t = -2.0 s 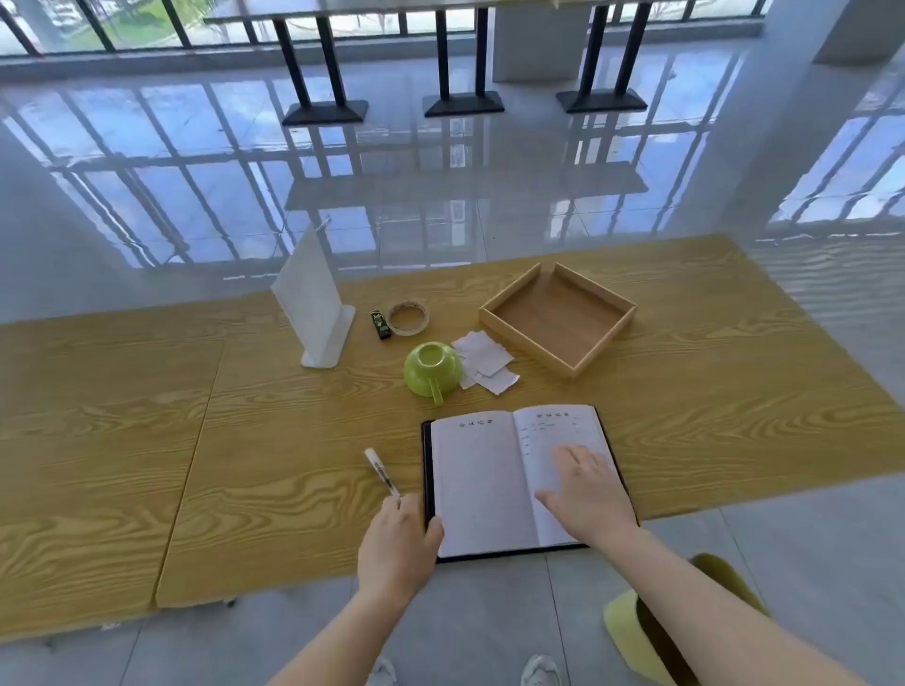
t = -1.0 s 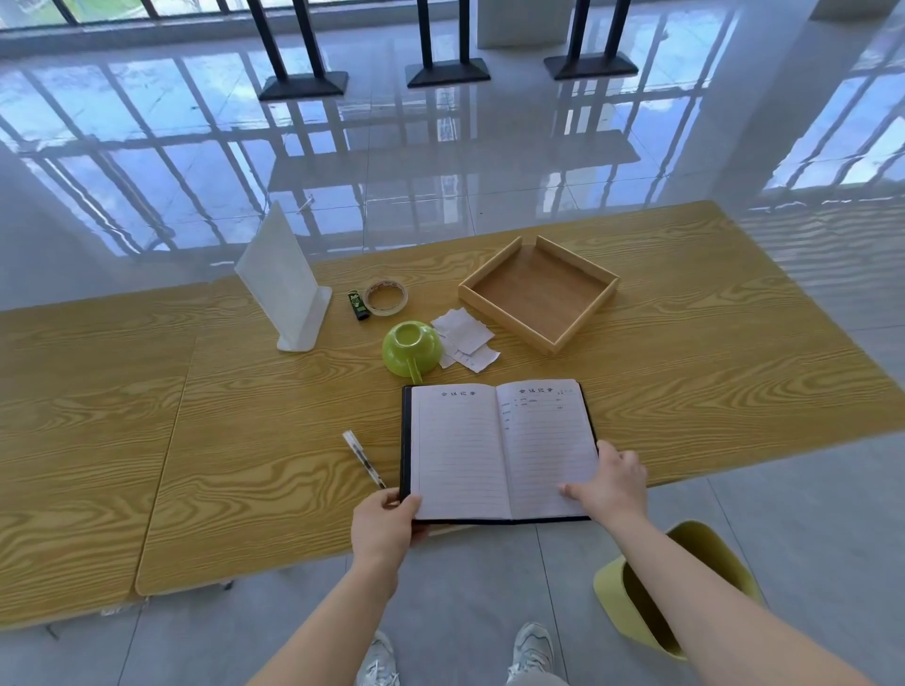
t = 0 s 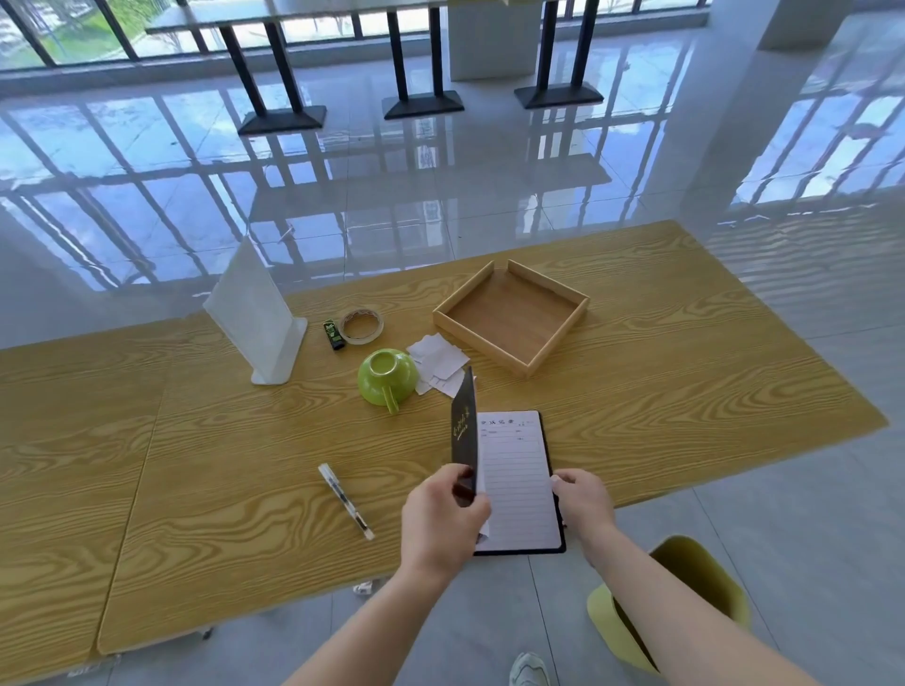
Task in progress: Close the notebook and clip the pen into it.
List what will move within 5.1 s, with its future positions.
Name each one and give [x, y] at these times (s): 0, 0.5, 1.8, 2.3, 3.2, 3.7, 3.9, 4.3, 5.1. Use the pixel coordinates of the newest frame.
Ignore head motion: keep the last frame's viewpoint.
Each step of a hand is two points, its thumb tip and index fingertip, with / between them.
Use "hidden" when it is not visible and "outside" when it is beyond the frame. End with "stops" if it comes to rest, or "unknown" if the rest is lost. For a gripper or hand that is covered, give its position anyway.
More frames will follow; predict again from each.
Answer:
white pen: [346, 501] [346, 501] [346, 497] [476, 470] [579, 485] [598, 494] [598, 498] [587, 501] [543, 492]
left hand: [484, 493]/[483, 474] [564, 508]/[541, 490] [347, 498]/[344, 486] [484, 475]/[471, 462] [511, 547]/[499, 493] [482, 594]/[480, 534] [493, 572]/[490, 519] [494, 536]/[504, 513] [482, 523]/[492, 508]
right hand: [554, 482]/[547, 492] [540, 459]/[543, 482] [506, 497]/[504, 469] [504, 456]/[494, 467] [578, 467]/[570, 483] [597, 475]/[587, 493] [595, 479]/[587, 497] [583, 486]/[577, 500] [540, 479]/[542, 484]

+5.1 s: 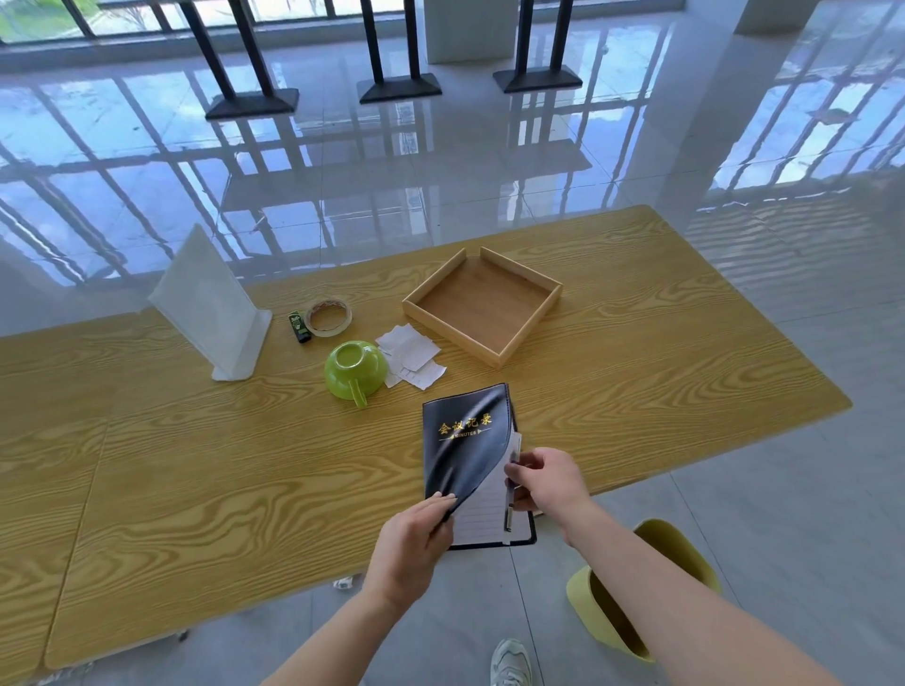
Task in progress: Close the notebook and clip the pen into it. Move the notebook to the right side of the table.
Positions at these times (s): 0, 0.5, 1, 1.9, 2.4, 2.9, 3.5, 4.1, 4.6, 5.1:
black notebook: [474, 464] [465, 461] [466, 464] [474, 468] [485, 461] [529, 426] [580, 380] [647, 334] [671, 328] [679, 322]
white pen: [511, 484] [450, 494] hidden hidden hidden hidden hidden hidden hidden hidden
left hand: [448, 518]/[458, 502] [419, 517]/[417, 535] [424, 525]/[437, 523] [473, 507]/[473, 491] [464, 485]/[453, 452] [512, 445]/[511, 416] [555, 390]/[566, 359] [649, 331]/[645, 307] [679, 321]/[672, 301] [702, 311]/[692, 303]
right hand: [509, 470]/[511, 475] [480, 470]/[466, 458] [491, 478]/[480, 461] [504, 504]/[528, 481] [526, 486]/[522, 472] [573, 454]/[575, 435] [624, 403]/[625, 388] [700, 339]/[696, 327] [726, 327]/[721, 314] [741, 317]/[736, 308]

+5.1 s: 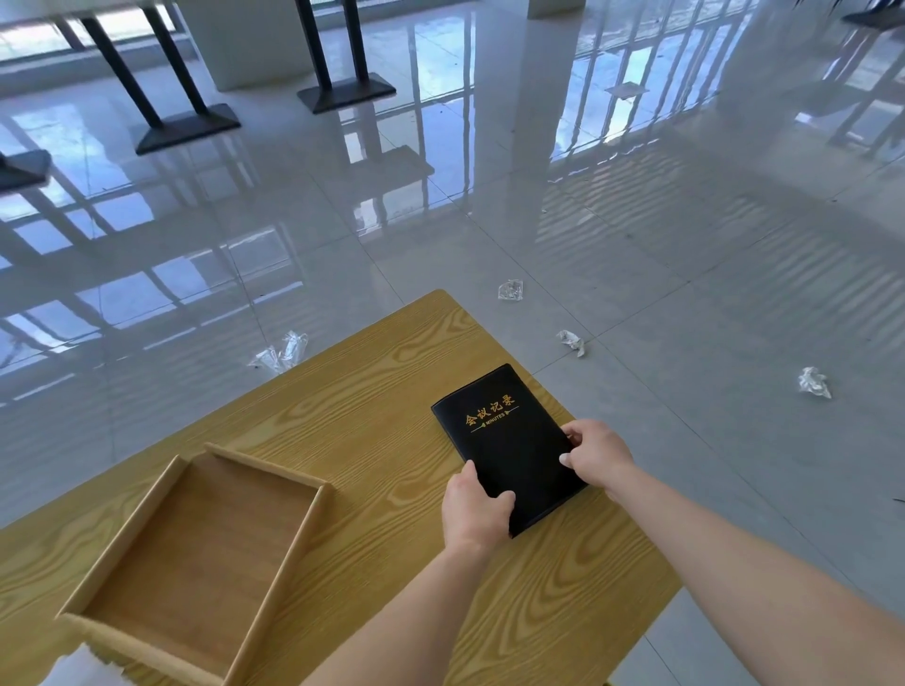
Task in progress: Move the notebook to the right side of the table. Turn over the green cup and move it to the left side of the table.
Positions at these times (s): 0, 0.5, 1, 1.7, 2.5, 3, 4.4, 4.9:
black notebook: [508, 447] [506, 441] [510, 438] [503, 406] stops
left hand: [510, 487]/[497, 470] [502, 487]/[498, 474] [472, 497]/[462, 459] [297, 599]/[260, 540] outside outside outside outside
right hand: [565, 454]/[558, 435] [569, 443]/[562, 418] [561, 438]/[567, 411] [363, 521]/[358, 479] outside outside outside outside

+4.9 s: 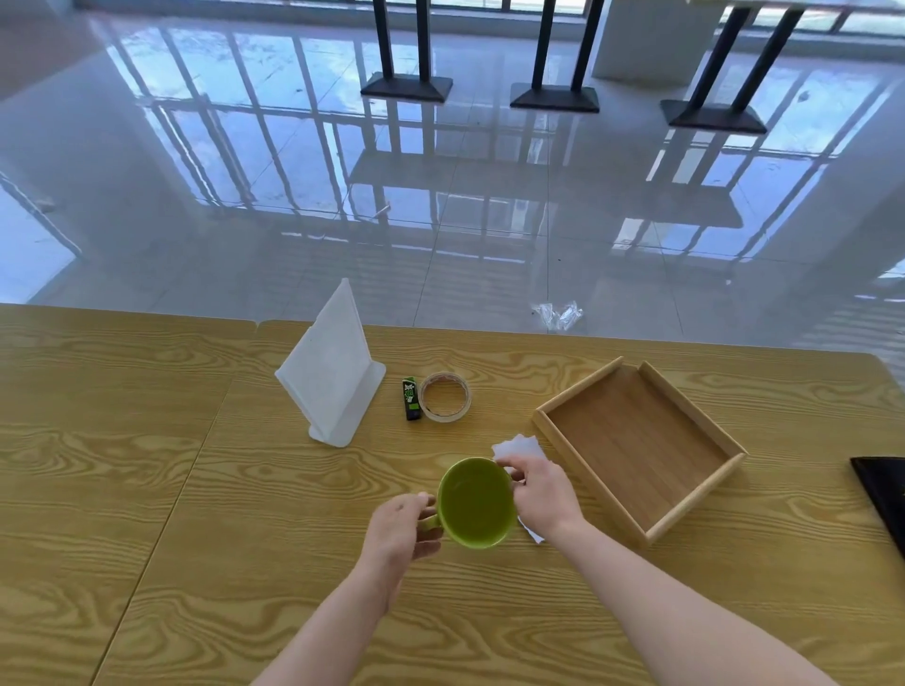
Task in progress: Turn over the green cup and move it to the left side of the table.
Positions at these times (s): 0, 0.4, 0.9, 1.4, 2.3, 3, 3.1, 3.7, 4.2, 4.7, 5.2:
green cup: [475, 502] [466, 505] [462, 502] [465, 500] [360, 513] [222, 526] [220, 527] [207, 517] [203, 512] [200, 512] [193, 509]
left hand: [420, 497]/[439, 504] [439, 536]/[442, 536] [438, 542]/[438, 539] [364, 537]/[350, 499] [212, 563]/[174, 528] [171, 599]/[149, 550] stops
right hand: [511, 481]/[491, 462] [495, 465]/[475, 456] [509, 476]/[506, 468] [463, 536]/[469, 552] [378, 543]/[387, 551] [228, 557]/[236, 563] [223, 559]/[232, 563] [198, 551]/[215, 552] [192, 547]/[210, 551] [191, 547]/[208, 550] [190, 543]/[199, 551]

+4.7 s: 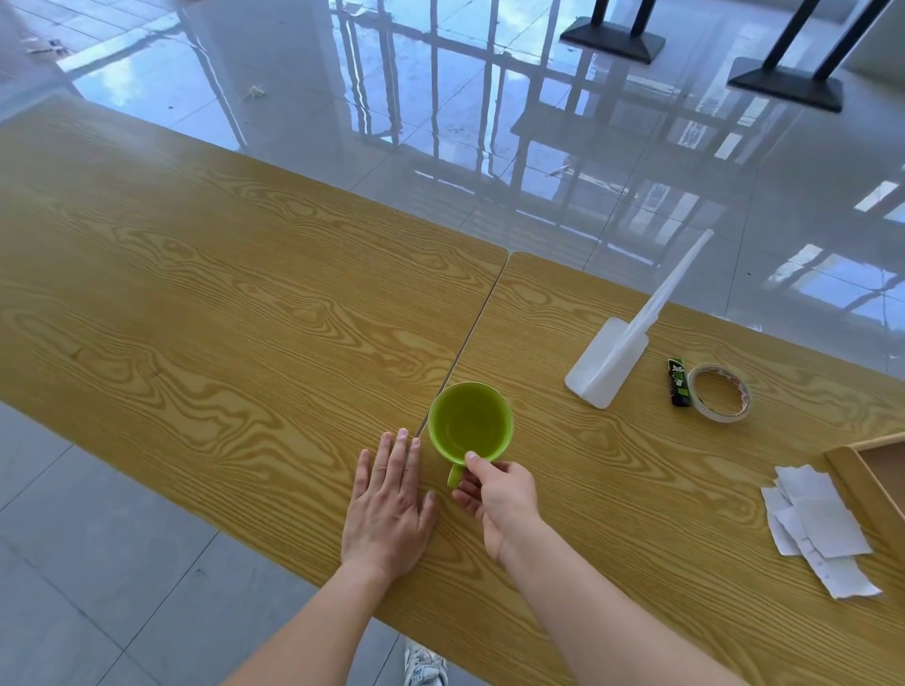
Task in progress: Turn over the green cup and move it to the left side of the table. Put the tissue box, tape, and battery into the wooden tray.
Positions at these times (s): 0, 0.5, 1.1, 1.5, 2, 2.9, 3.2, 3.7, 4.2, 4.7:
white sign stand: [626, 337] [626, 337] [626, 337] [626, 337] [626, 337] [626, 337] [627, 322] [646, 335] [658, 336] [633, 322]
wooden tray: [875, 484] [875, 484] [875, 484] [875, 484] [875, 484] [875, 484] [890, 512] [828, 450] [793, 411] [782, 394]
left hand: [431, 490]/[410, 439] [431, 489]/[410, 438] [449, 502]/[435, 450] [553, 510]/[542, 451] [697, 541]/[684, 474] [637, 434]/[613, 434] [637, 368]/[601, 353] [646, 374]/[643, 392] [651, 373]/[652, 391] [618, 357]/[626, 373]
right hand: [466, 456]/[472, 463] [469, 452]/[469, 461] [524, 479]/[533, 462] [627, 504]/[633, 487] [784, 545]/[786, 528] outside outside/[888, 504] [831, 429]/[820, 439] [775, 399]/[778, 407] [745, 377]/[744, 383]

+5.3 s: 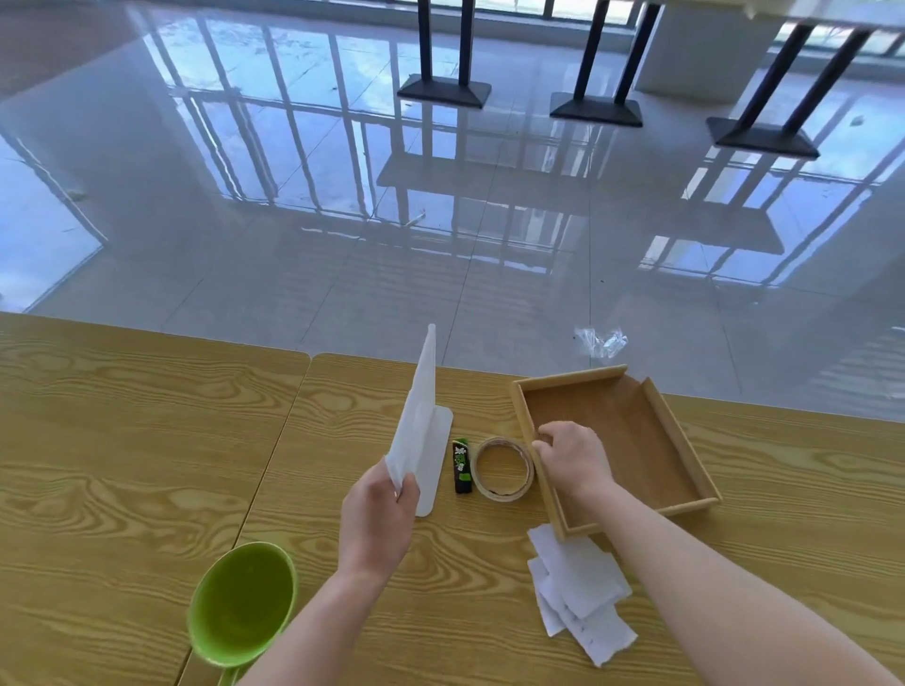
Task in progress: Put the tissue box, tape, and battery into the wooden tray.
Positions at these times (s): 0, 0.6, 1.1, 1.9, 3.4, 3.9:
white sign stand: [419, 426] [419, 424] [419, 422] [396, 407] [311, 378] [307, 379]
white paper scraps: [580, 591] [573, 575] outside hidden hidden [592, 615]
roll of tape: [502, 470] [502, 470] [502, 470] [470, 443] [414, 424] [414, 424]
black and green battery: [462, 465] [462, 465] [462, 465] [428, 456] [370, 432] [370, 432]
left hand: [406, 474]/[404, 493] [413, 475]/[416, 488] [413, 477]/[413, 486] [384, 458]/[389, 470] [318, 427]/[304, 419] [375, 464]/[354, 449]
right hand: [536, 441]/[539, 453] [546, 604]/[534, 573] [568, 679]/[567, 638] [436, 483]/[444, 455] [401, 453]/[393, 436] [532, 476]/[556, 444]

